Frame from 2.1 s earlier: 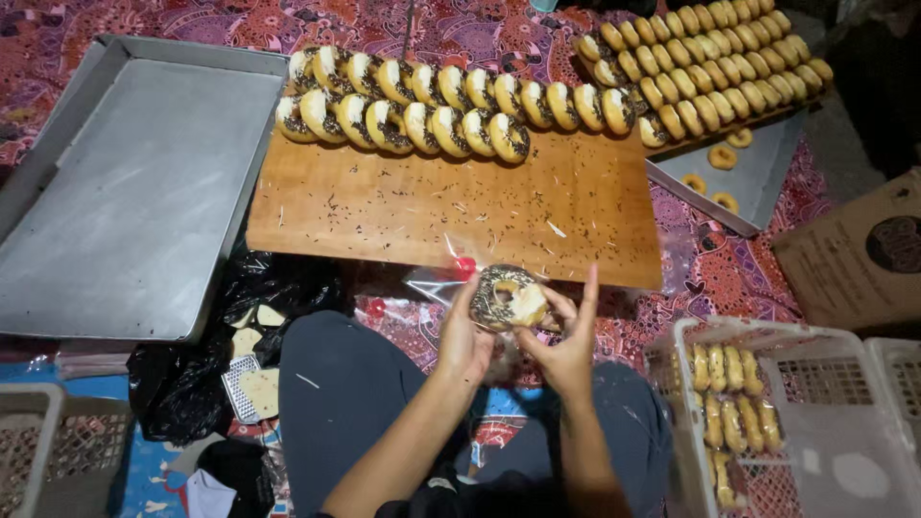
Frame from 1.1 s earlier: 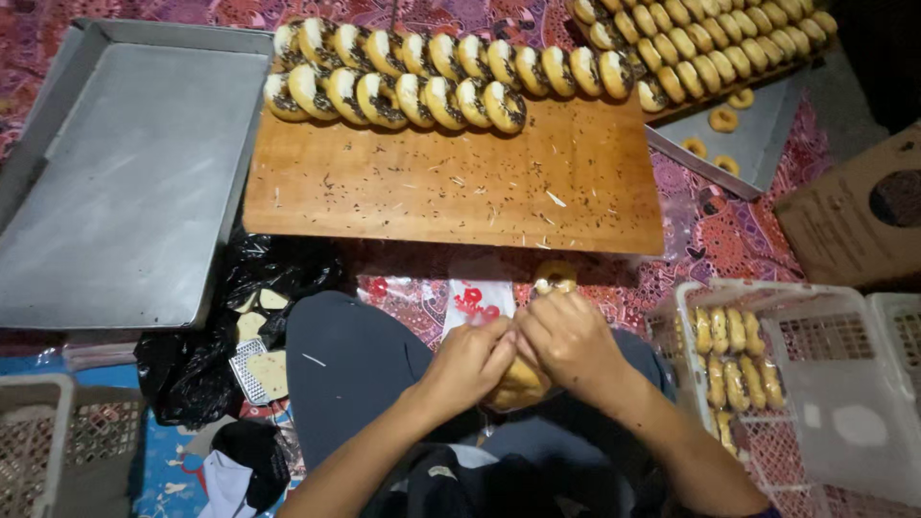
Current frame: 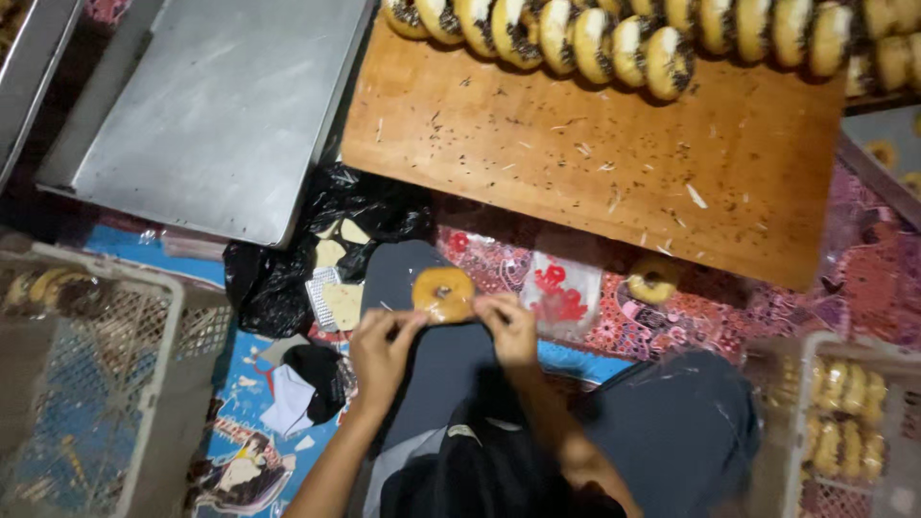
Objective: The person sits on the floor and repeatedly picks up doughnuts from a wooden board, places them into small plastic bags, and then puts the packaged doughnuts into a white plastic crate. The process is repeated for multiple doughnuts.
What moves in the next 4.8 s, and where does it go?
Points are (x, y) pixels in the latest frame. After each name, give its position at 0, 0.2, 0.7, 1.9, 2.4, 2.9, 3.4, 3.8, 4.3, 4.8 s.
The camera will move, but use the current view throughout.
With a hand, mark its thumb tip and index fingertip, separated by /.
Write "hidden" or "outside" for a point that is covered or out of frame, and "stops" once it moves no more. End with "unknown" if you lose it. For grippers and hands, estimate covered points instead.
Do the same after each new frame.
sprinkled doughnut: (443, 294) (438, 297) hidden (680, 294) (680, 294) (680, 294) (680, 294) (680, 294) (680, 294) (720, 351)
sprinkled doughnut: (668, 63) (668, 63) (668, 63) (679, 141) (654, 233) (577, 276) (614, 389) (543, 474) (490, 292) (586, 275)
bagged doughnut: (652, 281) (652, 281) (652, 281) (652, 281) (652, 281) (652, 281) (652, 281) (652, 281) (652, 281) (706, 330)
clear plastic bag with red logo: (443, 291) (438, 294) hidden (680, 294) (680, 294) (680, 294) (680, 294) (680, 294) (680, 294) (720, 351)
clear plastic bag with red logo: hidden hidden (549, 298) (457, 276) (512, 220) (557, 265) (600, 371) (541, 329) (486, 289) (580, 275)
left hand: (422, 315)/(413, 311) (412, 317)/(406, 313) (549, 293)/(546, 247) (441, 244)/(473, 246) (494, 209)/(516, 207) (586, 266)/(595, 260) (616, 341)/(632, 347) (586, 486)/(607, 474) (466, 330)/(459, 327) (570, 288)/(567, 280)
right hand: (484, 297)/(480, 293) (473, 312)/(471, 311) (638, 257)/(649, 249) (657, 171)/(729, 101) (630, 260)/(754, 216) (612, 334)/(729, 268) (651, 375)/(652, 351) (606, 465)/(608, 419) (535, 318)/(528, 317) (602, 286)/(610, 278)

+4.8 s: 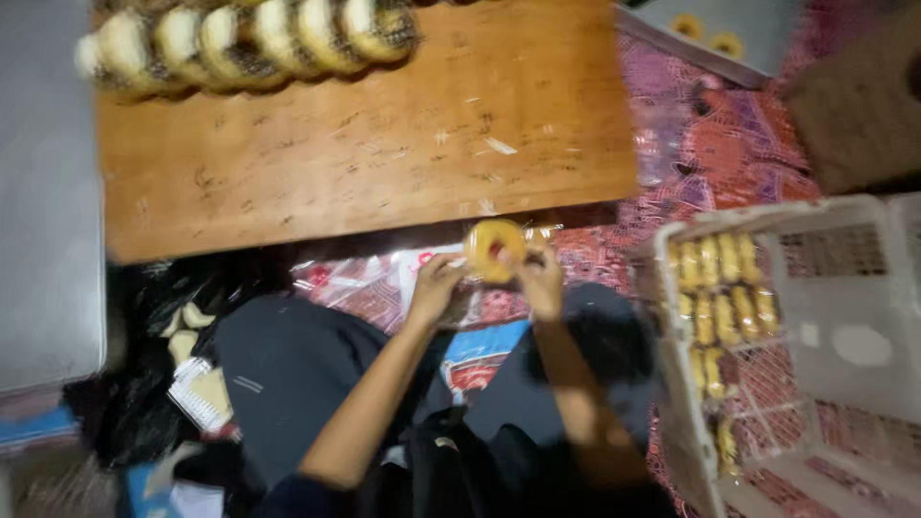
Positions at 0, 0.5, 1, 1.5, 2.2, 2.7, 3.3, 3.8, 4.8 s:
sprinkled doughnut: (617, 309) (676, 359) (737, 402) (796, 443) stops
sprinkled doughnut: (495, 250) (641, 375) (702, 409) (770, 446) stops
sprinkled doughnut: (378, 26) (378, 26) (378, 26) (378, 26) (378, 26) outside (439, 122) (172, 401) outside
bagged doughnut: (633, 340) (713, 342) (773, 400) (822, 448) stops
clear plastic bag with red logo: (617, 309) (676, 359) (737, 402) (796, 443) stops
clear plastic bag with red logo: (495, 250) (641, 375) (702, 409) (770, 446) stops
clear plastic bag with red logo: hidden (466, 278) (466, 278) (472, 289) (477, 306) (322, 256) (375, 232) (430, 243) (464, 403)
left hand: (467, 271)/(466, 262) (602, 374)/(611, 337) (473, 350)/(480, 329) (465, 272)/(448, 260) (459, 306)/(465, 272) (267, 241)/(302, 224) (308, 237)/(348, 227) (376, 256)/(412, 236) (428, 410)/(434, 386)
right hand: (506, 260)/(517, 250) (664, 390)/(680, 338) (786, 389)/(817, 369) (468, 249)/(481, 246) (468, 245)/(454, 244) (426, 37)/(512, 7) (506, 155)/(606, 112) (438, 319)/(550, 250) (472, 383)/(473, 364)

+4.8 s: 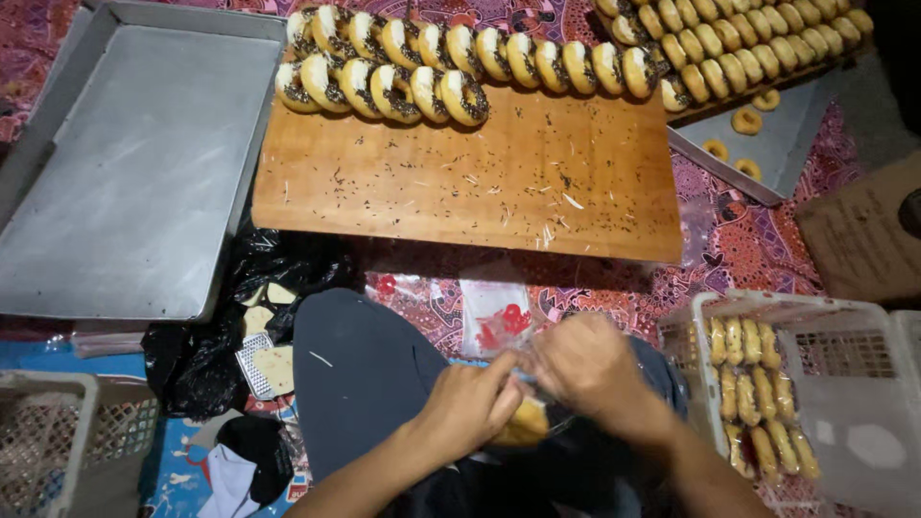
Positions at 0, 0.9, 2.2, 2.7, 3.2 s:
sprinkled doughnut: (524, 420) (370, 356) hidden hidden hidden
sprinkled doughnut: (463, 96) (463, 96) (463, 96) (463, 96) (501, 171)
clear plastic bag with red logo: (521, 396) (362, 346) hidden hidden hidden
clear plastic bag with red logo: (494, 317) (494, 317) (505, 313) (371, 267) (340, 262)
left hand: (509, 380)/(510, 364) (346, 377)/(341, 384) (493, 348)/(481, 298) (356, 293)/(384, 285) (326, 289)/(362, 281)
right hand: (551, 349)/(554, 331) (409, 352)/(409, 357) (493, 326)/(496, 321) (491, 208)/(500, 185) (516, 221)/(564, 163)

